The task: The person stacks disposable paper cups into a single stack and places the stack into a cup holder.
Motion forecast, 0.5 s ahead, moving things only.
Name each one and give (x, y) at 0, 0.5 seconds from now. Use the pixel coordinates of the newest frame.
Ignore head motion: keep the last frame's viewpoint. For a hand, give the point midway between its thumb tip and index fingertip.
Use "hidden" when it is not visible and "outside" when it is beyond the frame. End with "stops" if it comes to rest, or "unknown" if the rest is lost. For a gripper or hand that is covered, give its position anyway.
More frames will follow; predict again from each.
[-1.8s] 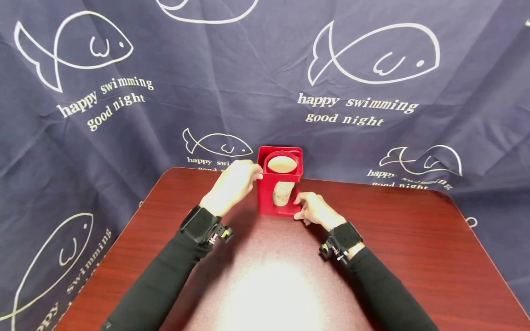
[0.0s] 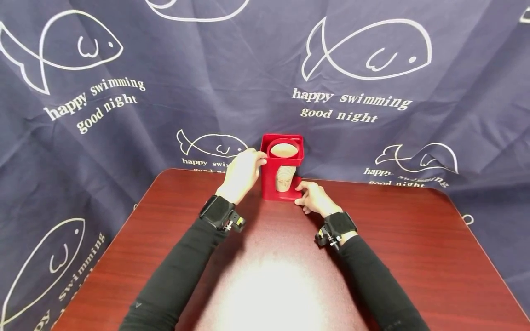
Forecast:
left hand: (263, 159) (257, 171)

